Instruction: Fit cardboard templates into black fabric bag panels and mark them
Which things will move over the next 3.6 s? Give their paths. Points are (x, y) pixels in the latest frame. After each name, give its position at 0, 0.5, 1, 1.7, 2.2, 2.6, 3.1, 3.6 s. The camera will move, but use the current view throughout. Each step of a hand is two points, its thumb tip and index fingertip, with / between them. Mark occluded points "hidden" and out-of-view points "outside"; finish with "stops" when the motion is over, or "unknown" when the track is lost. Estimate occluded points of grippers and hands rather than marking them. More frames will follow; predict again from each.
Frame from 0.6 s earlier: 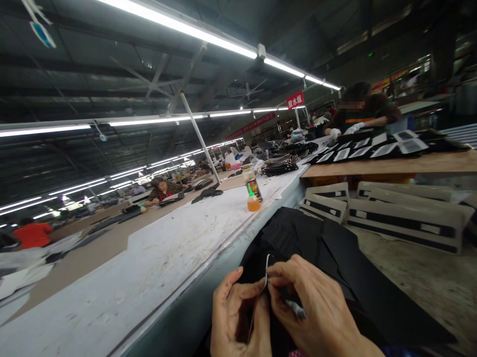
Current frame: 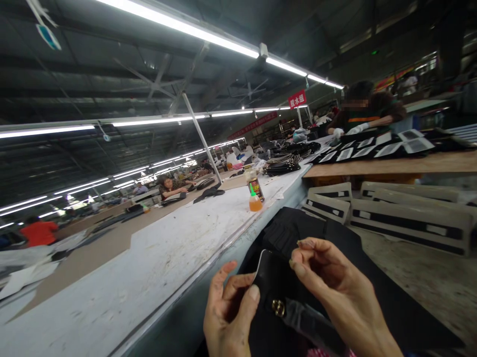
black bag panel with gold clasp, wrapped handle and beige backing: (287, 312) (285, 311) (292, 314) (291, 327) (286, 325) (287, 325) (289, 324) (284, 321)
left hand: (257, 277)/(235, 264) (246, 276)/(233, 261) (264, 283)/(241, 257) (253, 274)/(254, 263) (244, 271)/(244, 261) (261, 283)/(250, 262) (257, 277)/(249, 261) (241, 288)/(249, 271)
right hand: (288, 257)/(297, 250) (292, 261)/(292, 238) (289, 277)/(283, 248) (283, 295)/(275, 260) (279, 287)/(276, 259) (280, 288)/(275, 260) (283, 287)/(278, 258) (281, 276)/(277, 251)

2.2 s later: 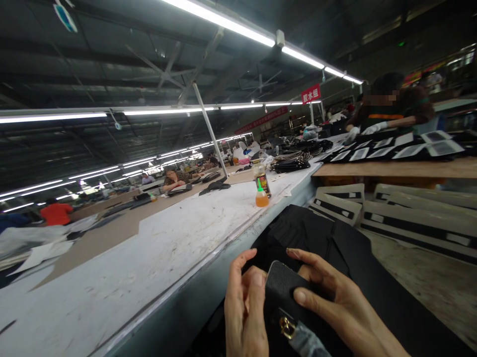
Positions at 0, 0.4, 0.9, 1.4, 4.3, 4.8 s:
black bag panel with gold clasp, wrapped handle and beige backing: (297, 320) (297, 320) (300, 319) (294, 317) (257, 279) (255, 279)
plain black fabric panel: (391, 297) (391, 297) (391, 297) (391, 297) (392, 308) (385, 301)
left hand: (255, 263)/(254, 254) (272, 277)/(259, 256) (268, 271)/(259, 254) (252, 280)/(257, 264) (241, 268)/(233, 260) (242, 269)/(232, 262)
right hand: (290, 282)/(286, 254) (290, 284)/(284, 255) (294, 283)/(287, 254) (292, 272)/(287, 247) (390, 284)/(392, 278) (373, 266)/(376, 261)

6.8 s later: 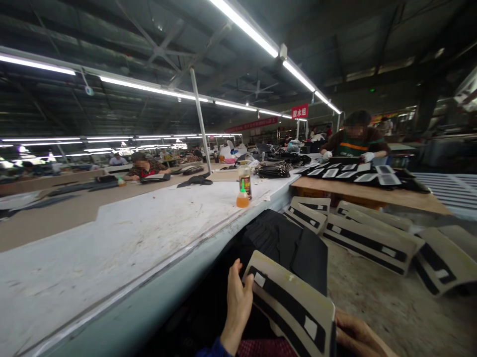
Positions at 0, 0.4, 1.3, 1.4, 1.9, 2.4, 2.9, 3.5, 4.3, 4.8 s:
black bag panel with gold clasp, wrapped handle and beige backing: (292, 307) (292, 312) (264, 293) (268, 296) (275, 302) (273, 297) (269, 300) (266, 300) stops
plain black fabric panel: hidden hidden (266, 339) (270, 342) (276, 350) (278, 343) (277, 344) (274, 345) stops
left hand: (250, 270)/(238, 259) (241, 273)/(242, 281) (247, 296)/(249, 303) (248, 297)/(249, 305) (250, 301)/(247, 310) (256, 300)/(253, 313) (255, 299)/(252, 313) (252, 302)/(250, 315) (245, 301)/(245, 318) (243, 299)/(243, 316)

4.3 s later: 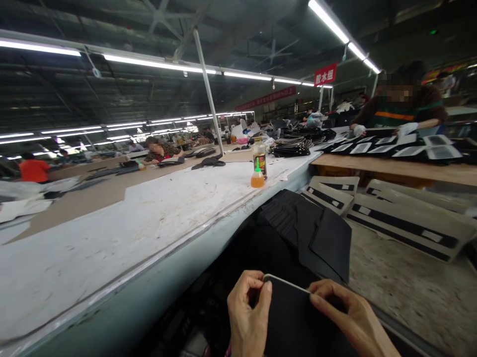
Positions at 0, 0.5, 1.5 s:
left hand: (265, 280)/(265, 295) (263, 277)/(263, 293) (265, 273)/(256, 286)

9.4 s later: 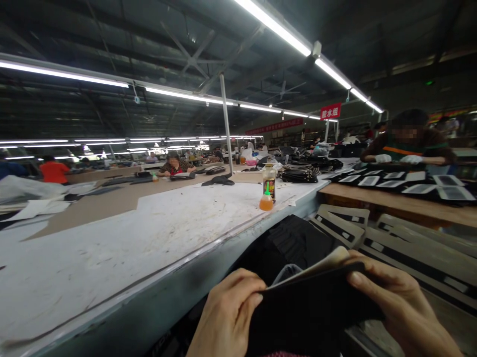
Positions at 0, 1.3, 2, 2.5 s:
black bag panel with gold clasp, wrapped handle and beige backing: (317, 268) (335, 279) (339, 279) (329, 290)
plain black fabric panel: (307, 312) (352, 325) (361, 333) (344, 331)
right hand: (335, 274)/(351, 289) (361, 277)/(364, 303) (360, 288)/(372, 318) (363, 321)/(320, 306)

